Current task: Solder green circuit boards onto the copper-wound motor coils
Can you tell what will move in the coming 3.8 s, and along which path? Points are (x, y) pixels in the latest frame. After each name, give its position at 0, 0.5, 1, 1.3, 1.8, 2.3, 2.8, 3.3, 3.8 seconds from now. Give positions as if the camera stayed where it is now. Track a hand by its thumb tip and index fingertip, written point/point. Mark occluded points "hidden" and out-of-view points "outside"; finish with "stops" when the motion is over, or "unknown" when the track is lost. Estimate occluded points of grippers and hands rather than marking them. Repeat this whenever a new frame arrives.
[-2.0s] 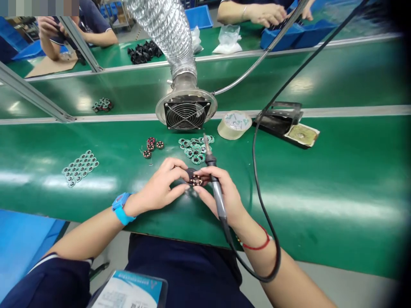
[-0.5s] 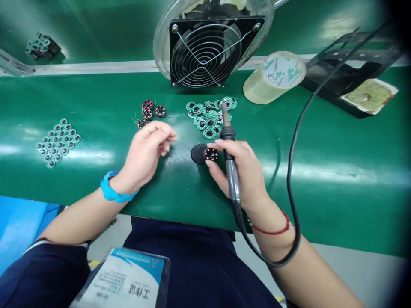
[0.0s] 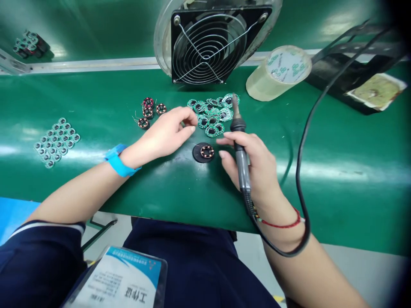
soldering iron: (241, 156) (257, 155) (256, 152) (253, 150) (226, 152) (236, 155) (226, 154) stops
green ring circuit board: hidden (211, 133) (230, 146) (227, 147) (205, 150) (207, 151) (207, 151) (209, 150) hidden
left hand: (191, 130)/(196, 129) (210, 135)/(210, 131) (200, 159)/(213, 144) (204, 155)/(204, 150) (198, 157)/(200, 149) (198, 153)/(200, 156) (198, 154)/(200, 158) (200, 153)/(202, 156) (203, 154)/(202, 157)
right hand: (220, 154)/(221, 137) (233, 150)/(238, 130) (224, 155)/(238, 132) (221, 157)/(235, 130) (200, 160)/(210, 133) (213, 160)/(218, 138) (208, 160)/(208, 137) (207, 160)/(213, 136) (210, 155)/(209, 139)

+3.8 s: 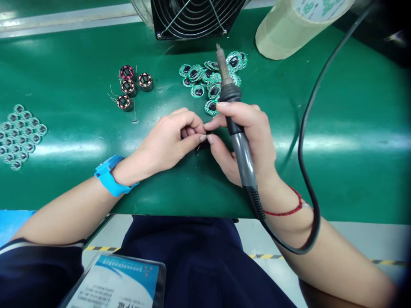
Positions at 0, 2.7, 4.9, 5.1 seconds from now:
soldering iron: (238, 132) (297, 119) hidden hidden
left hand: (201, 137)/(200, 140) (193, 135)/(195, 138) stops
right hand: (210, 137)/(209, 113) (291, 137)/(322, 91) unknown

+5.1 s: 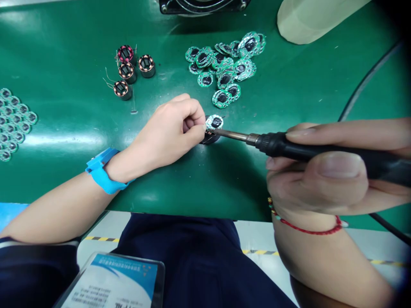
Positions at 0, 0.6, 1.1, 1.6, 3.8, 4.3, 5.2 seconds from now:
soldering iron: hidden hidden (238, 134) (237, 130) (321, 124) (260, 132) (274, 129)
copper-wound motor coil: (210, 135) (212, 135) (209, 136) (206, 130) (210, 137) (208, 130) (210, 121)
green ring circuit board: (215, 122) (215, 123) (213, 127) (212, 131) (214, 129) (223, 128) (237, 128)
left hand: (196, 128)/(197, 135) (194, 129)/(197, 134) (193, 127)/(196, 134) (193, 138)/(193, 139) (191, 132)/(197, 137) (206, 140)/(214, 125) (219, 122)/(223, 118)

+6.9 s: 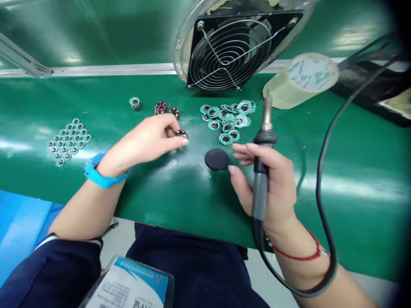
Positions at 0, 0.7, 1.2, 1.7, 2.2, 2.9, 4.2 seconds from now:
soldering iron: (262, 167) (250, 166) (239, 168) (244, 163) (283, 164) (293, 160) (251, 167)
copper-wound motor coil: (182, 135) (232, 163) (223, 168) (225, 157) (229, 162) (229, 162) (216, 163)
green ring circuit board: hidden hidden hidden hidden (231, 135) (245, 138) (222, 160)
left hand: (187, 143)/(178, 139) (219, 167)/(211, 174) (217, 161)/(206, 171) (197, 123)/(195, 132) (220, 140)/(229, 136) (245, 145)/(237, 142) (206, 160)/(209, 161)
right hand: (226, 171)/(242, 144) (222, 167)/(229, 151) (214, 172)/(217, 157) (214, 165)/(226, 145) (256, 157)/(263, 136) (236, 166)/(287, 135) (225, 170)/(234, 142)

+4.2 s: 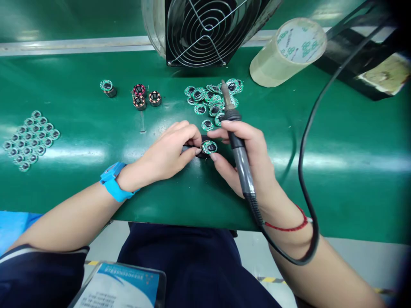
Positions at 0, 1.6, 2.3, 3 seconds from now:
soldering iron: (239, 152) (282, 165) (253, 159) (233, 156)
right hand: (212, 157)/(220, 125) (282, 163)/(263, 147) unknown

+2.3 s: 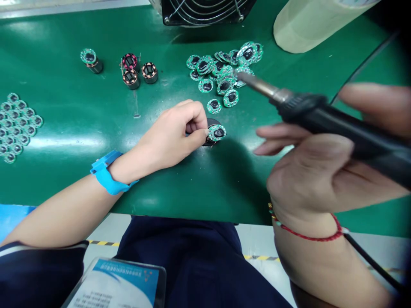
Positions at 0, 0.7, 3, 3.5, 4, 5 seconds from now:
soldering iron: (275, 147) (245, 143) (323, 145) (237, 140) (242, 137) (305, 162)
left hand: (198, 132)/(200, 137) (197, 140)/(203, 141) (197, 131)/(198, 137) (195, 130)/(196, 135) (194, 140)/(195, 145) (193, 132)/(197, 140)

